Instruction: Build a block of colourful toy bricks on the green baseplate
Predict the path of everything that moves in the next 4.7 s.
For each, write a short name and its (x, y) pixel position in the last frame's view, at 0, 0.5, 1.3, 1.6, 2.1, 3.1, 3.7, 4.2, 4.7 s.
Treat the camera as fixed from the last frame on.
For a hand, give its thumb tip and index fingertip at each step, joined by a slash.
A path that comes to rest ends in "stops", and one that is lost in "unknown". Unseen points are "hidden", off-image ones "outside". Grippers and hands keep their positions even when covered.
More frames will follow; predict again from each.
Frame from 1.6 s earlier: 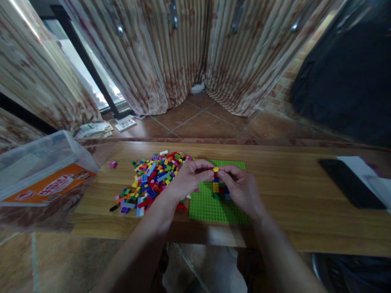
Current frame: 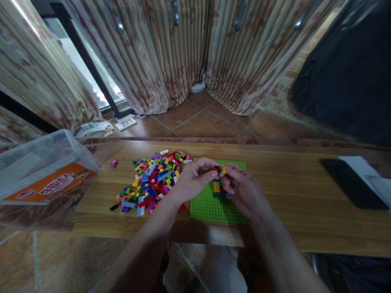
small yellow and dark brick piece: (222, 170) (218, 172) (199, 172) (188, 170) hidden hidden hidden hidden hidden
blue brick: hidden hidden hidden hidden hidden (152, 196) (164, 179) (206, 170) (236, 178)
left hand: (221, 174)/(220, 170) (217, 173)/(224, 169) (176, 152)/(180, 146) (170, 153)/(174, 148) (164, 161)/(172, 156) (162, 159)/(170, 159) (168, 157)/(174, 157) (205, 169)/(206, 167) (216, 176)/(218, 178)
right hand: (225, 168)/(223, 169) (221, 166)/(215, 169) (205, 161)/(196, 166) (192, 161)/(184, 160) (196, 164)/(193, 161) (152, 207)/(149, 192) (168, 183)/(166, 183) (203, 174)/(204, 167) (240, 182)/(238, 179)

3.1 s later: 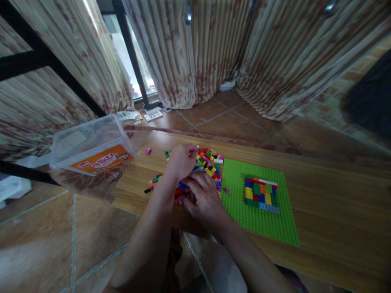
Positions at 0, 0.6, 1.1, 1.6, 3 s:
blue brick: (183, 186) (198, 173) (244, 171) (277, 187) (268, 204)
left hand: (196, 153)/(202, 153) (204, 152)/(208, 153) (244, 170)/(244, 169) (253, 179)/(254, 182) (260, 196)/(263, 201)
right hand: (182, 197)/(180, 182) (202, 177)/(199, 177) (241, 175)/(240, 168) (283, 192)/(278, 188) (274, 208)/(266, 204)

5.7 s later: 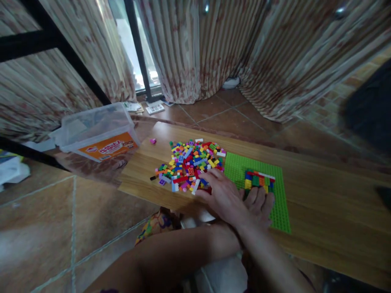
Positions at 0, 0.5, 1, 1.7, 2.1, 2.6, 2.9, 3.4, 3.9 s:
long white brick: (203, 173) (204, 177) (248, 162) (291, 183) (293, 189) (277, 192) (276, 190) (276, 190) (279, 191)
right hand: (200, 189)/(198, 181) (207, 183)/(204, 178) (252, 171)/(248, 162) (290, 186)/(290, 190) (293, 185)/(286, 197) (278, 189)/(275, 198) (279, 189)/(276, 196) (271, 190)/(272, 197) (272, 191)/(279, 199)

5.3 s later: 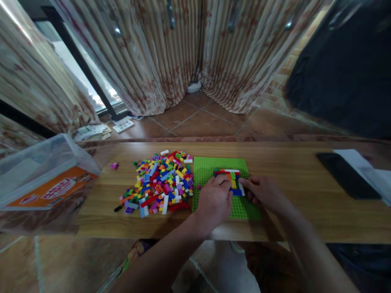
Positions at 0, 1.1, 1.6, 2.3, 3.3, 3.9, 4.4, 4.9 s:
small lilac brick: hidden (184, 178) (208, 170) (242, 167) (239, 175) (240, 176) (238, 174) (236, 171)
left hand: (231, 192)/(233, 188) (181, 154)/(182, 152) (211, 173)/(211, 164) (218, 174)/(219, 166) (218, 173)/(220, 168) (218, 175)/(221, 171) stops
right hand: (235, 179)/(245, 192) (187, 180)/(184, 179) (211, 175)/(208, 169) (241, 171)/(240, 169) (244, 177)/(237, 177) (244, 177)/(238, 177) (243, 177)/(237, 176) (241, 174)/(234, 172)

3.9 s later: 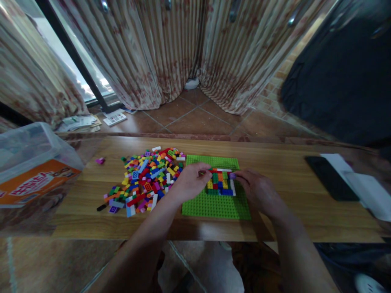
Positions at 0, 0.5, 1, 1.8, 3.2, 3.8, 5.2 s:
green baseplate with brick block: (214, 186) (214, 186) (215, 184) (214, 184) (214, 184) (214, 184) (231, 196)
left hand: (211, 174)/(214, 171) (211, 175)/(215, 174) (210, 174)/(213, 172) (209, 175)/(213, 171) (209, 175)/(214, 171) (209, 175)/(213, 170) (220, 189)/(225, 184)
right hand: (237, 177)/(230, 177) (235, 177)/(229, 176) (234, 174)/(227, 172) (235, 174)/(230, 175) (231, 174)/(225, 174) (231, 173)/(225, 174) (237, 173)/(229, 166)

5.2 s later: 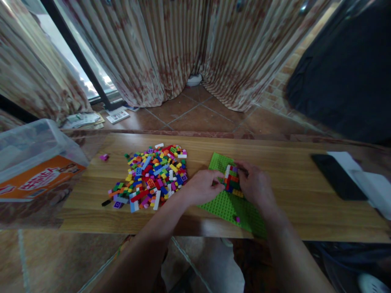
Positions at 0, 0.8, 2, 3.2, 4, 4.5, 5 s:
green baseplate with brick block: (234, 194) (221, 194) stops
left hand: (223, 186)/(228, 182) (214, 175)/(210, 169) (184, 145)/(185, 142) (145, 139)/(147, 136) (147, 143)/(152, 143) (150, 144)/(154, 143) (162, 150)/(165, 151)
right hand: (240, 170)/(232, 163) (229, 192)/(228, 193) (193, 192)/(189, 194) (172, 179)/(170, 170) (165, 179)/(163, 172) (148, 185)/(153, 180) (165, 169)/(164, 166)

